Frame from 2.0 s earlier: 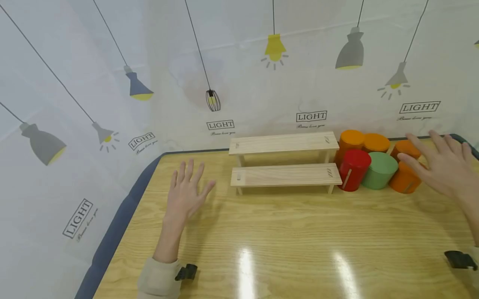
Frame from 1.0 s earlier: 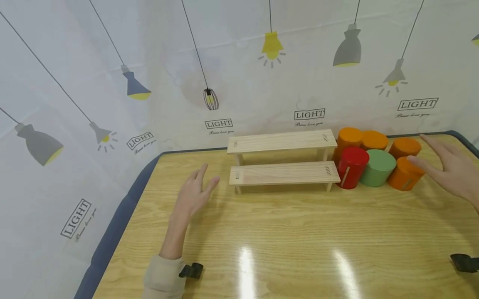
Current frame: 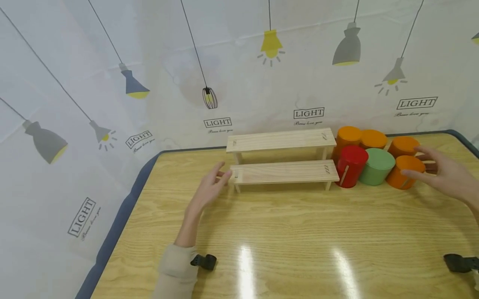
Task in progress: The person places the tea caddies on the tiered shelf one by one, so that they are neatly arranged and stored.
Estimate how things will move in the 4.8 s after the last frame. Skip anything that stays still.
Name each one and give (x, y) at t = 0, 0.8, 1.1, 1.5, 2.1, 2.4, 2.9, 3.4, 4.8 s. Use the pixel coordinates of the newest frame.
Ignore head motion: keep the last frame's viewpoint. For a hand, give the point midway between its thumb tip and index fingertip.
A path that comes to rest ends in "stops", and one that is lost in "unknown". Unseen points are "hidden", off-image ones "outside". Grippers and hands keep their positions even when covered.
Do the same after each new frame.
small orange tea caddy with gold stripe: (406, 172) (406, 172) (408, 170) (415, 160) (426, 141) (415, 138) (382, 138) (343, 146) (270, 165)
right hand: (399, 158) (399, 165) (402, 162) (408, 152) (417, 134) (411, 129) (378, 135) (339, 145) (266, 161)

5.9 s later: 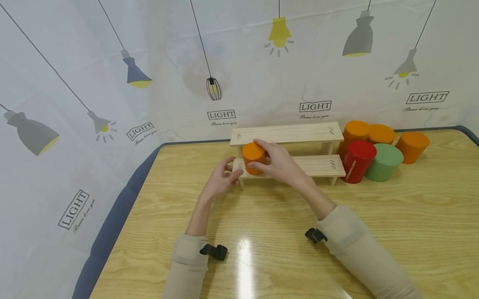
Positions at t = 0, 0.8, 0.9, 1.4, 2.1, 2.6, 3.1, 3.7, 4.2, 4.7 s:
wide green tea caddy: (385, 162) (385, 162) (385, 162) (385, 162) (385, 162) (385, 162) (385, 162) (384, 162) (394, 152) (410, 136)
right hand: (252, 152) (266, 147) (270, 146) (294, 141) (331, 135) (365, 133) (378, 142) (371, 155) (383, 143) (405, 126)

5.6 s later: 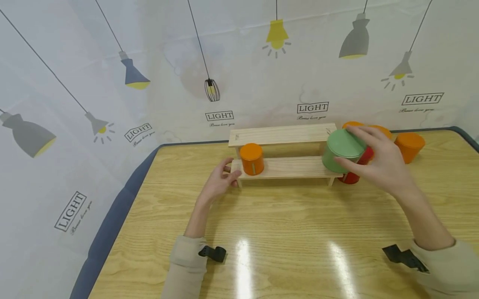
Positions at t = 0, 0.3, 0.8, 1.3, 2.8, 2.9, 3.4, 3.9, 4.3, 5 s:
wide green tea caddy: (344, 151) (320, 156) (293, 160) (286, 159) stops
tall red tea caddy: (352, 175) (352, 175) (352, 175) (352, 175) (352, 175) (352, 175) (352, 175) (355, 161) (359, 158) (359, 148)
right hand: (336, 145) (314, 150) (288, 153) (281, 151) (339, 140) (343, 140) (348, 148) (349, 152) (353, 149) (356, 140)

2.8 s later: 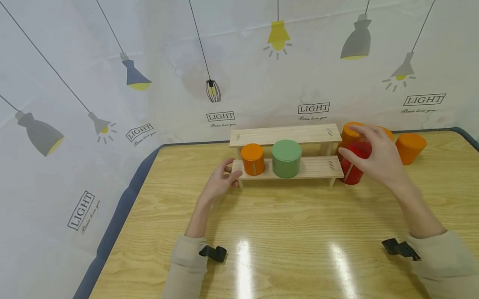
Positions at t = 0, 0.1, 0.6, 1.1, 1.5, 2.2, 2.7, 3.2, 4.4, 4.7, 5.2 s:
tall red tea caddy: (355, 164) (355, 164) (355, 164) (356, 163) (359, 160) (360, 150) (338, 154) (327, 154) (317, 151) stops
right hand: (340, 140) (344, 141) (349, 149) (350, 153) (354, 150) (357, 141) (335, 145) (324, 144) (315, 138) (327, 136) (351, 135)

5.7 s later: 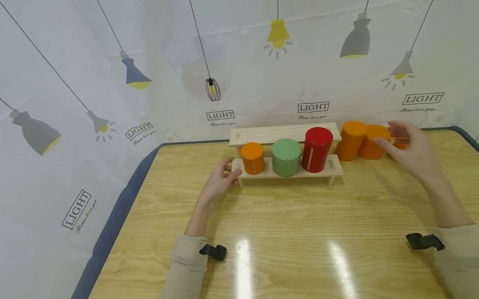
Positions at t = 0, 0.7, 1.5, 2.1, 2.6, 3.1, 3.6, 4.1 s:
small orange tea caddy: (402, 145) (402, 145) (408, 148) (416, 129) (400, 112) (364, 102) (317, 107) (281, 116)
right hand: (376, 133) (405, 134) (406, 138) (416, 121) (400, 105) (364, 98) (317, 101) (281, 110)

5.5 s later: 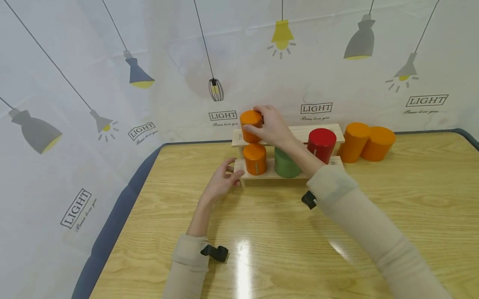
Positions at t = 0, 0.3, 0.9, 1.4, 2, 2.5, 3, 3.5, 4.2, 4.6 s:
wide orange tea caddy: (378, 144) (378, 144) (378, 144) (378, 144) (378, 144) (378, 144) (378, 144) (378, 143) (396, 128) (399, 111)
right hand: (249, 120) (251, 117) (273, 108) (309, 102) (360, 108) (380, 122) (375, 132) (374, 135) (393, 122) (398, 106)

